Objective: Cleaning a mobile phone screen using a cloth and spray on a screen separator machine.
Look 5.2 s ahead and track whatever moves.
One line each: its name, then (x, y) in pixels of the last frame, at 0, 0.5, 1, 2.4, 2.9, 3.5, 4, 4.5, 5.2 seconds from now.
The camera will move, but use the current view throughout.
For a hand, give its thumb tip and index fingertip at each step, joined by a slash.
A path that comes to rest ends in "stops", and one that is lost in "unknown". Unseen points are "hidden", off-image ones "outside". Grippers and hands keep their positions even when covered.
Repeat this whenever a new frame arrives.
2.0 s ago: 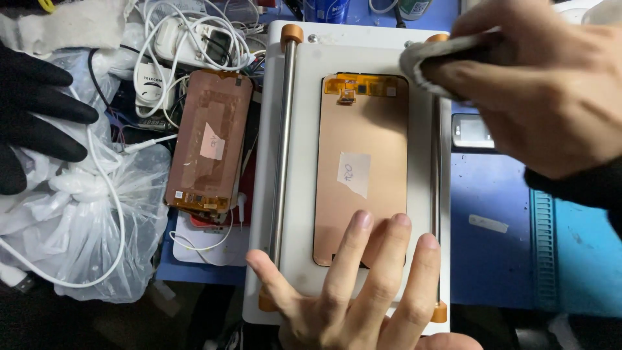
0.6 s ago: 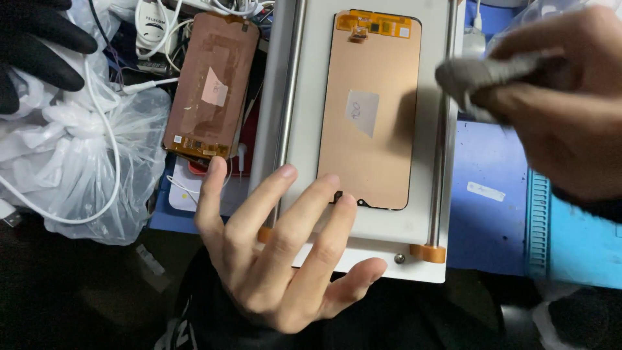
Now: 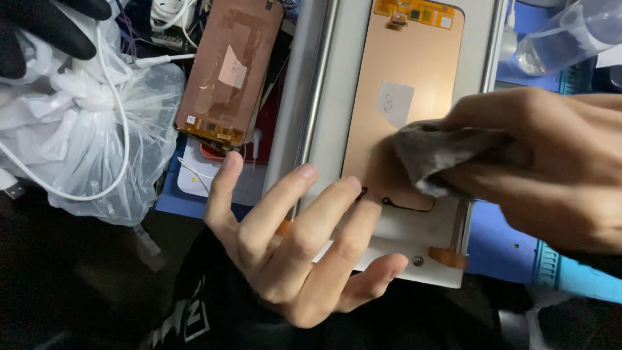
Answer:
grey cleaning cloth: (442, 156) (426, 170) (449, 145) hidden (425, 11) (437, 19) (434, 16) (426, 10) (450, 20)
left hand: (402, 258)/(363, 204) (393, 256)/(358, 204) (395, 248)/(367, 195) unknown
right hand: (474, 166)/(468, 109) (455, 184)/(445, 173) (479, 148)/(461, 147) unknown

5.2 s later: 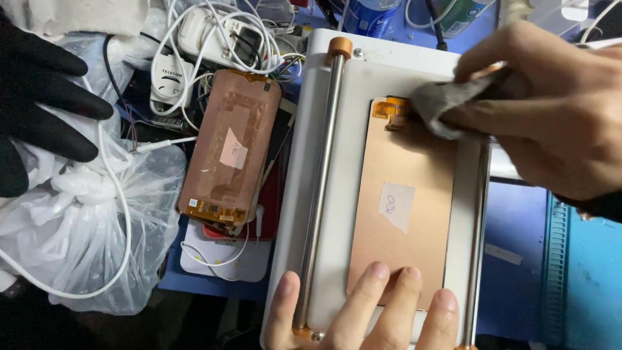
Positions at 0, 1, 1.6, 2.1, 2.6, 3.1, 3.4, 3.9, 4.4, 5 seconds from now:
grey cleaning cloth: (453, 103) (507, 122) (565, 183) (559, 136) (561, 202) (523, 99) (513, 108) (507, 190) (524, 310) (507, 323)
left hand: (475, 332)/(441, 286) outside/(433, 285) outside/(425, 318) outside/(373, 276) (417, 344)/(368, 280) outside/(393, 282) outside/(391, 282) outside/(393, 278) outside/(392, 276) outside/(384, 271)
right hand: (490, 111)/(460, 108) (529, 127)/(497, 131) (562, 224)/(530, 192) (530, 182)/(522, 152) (519, 231)/(537, 205) (520, 109)/(513, 93) (510, 119)/(503, 105) (536, 209)/(503, 193) outside/(498, 316) (505, 341)/(508, 289)

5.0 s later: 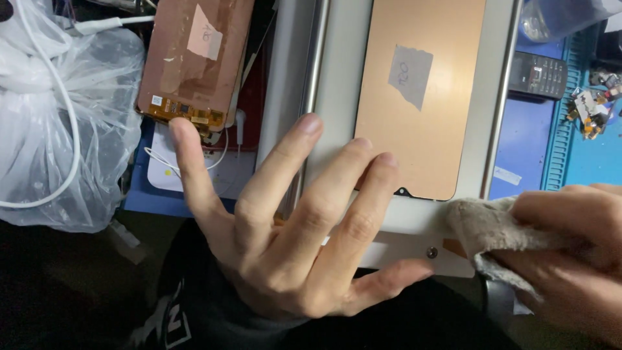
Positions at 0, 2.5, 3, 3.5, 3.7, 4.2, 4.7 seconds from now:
grey cleaning cloth: (498, 238) hidden (519, 218) (470, 191) (478, 193) (481, 155) (533, 245)
left hand: (428, 278)/(379, 166) (430, 266)/(395, 180) (428, 268)/(396, 181) (434, 275)/(387, 199) (425, 277)/(387, 204) (443, 281)/(387, 206) (437, 280)/(385, 206)

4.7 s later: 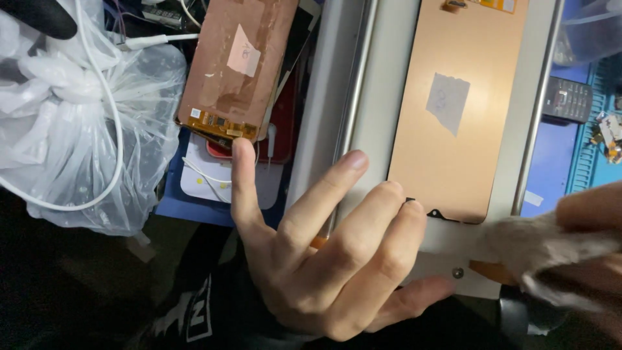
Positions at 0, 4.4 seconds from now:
left hand: (451, 285)/(399, 213) (411, 267)/(381, 194)

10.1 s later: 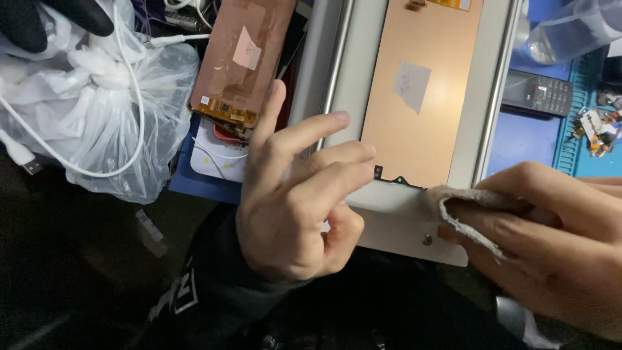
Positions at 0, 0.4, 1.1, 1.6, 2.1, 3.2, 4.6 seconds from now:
grey cleaning cloth: (466, 212) (425, 194) (456, 195) (457, 224) (391, 220) (503, 229) (495, 18)
left hand: (327, 179)/(351, 163) (356, 184)/(356, 164) (358, 177)/(372, 145) (337, 177)/(339, 146) (329, 191)/(348, 132) (345, 203)/(355, 152) (326, 211)/(357, 122)
right hand: (463, 240)/(449, 209) (428, 229)/(405, 193) (442, 228)/(421, 187) (460, 233)/(436, 204) (416, 248)/(404, 221) (574, 262)/(531, 216) (525, 65)/(500, 56)

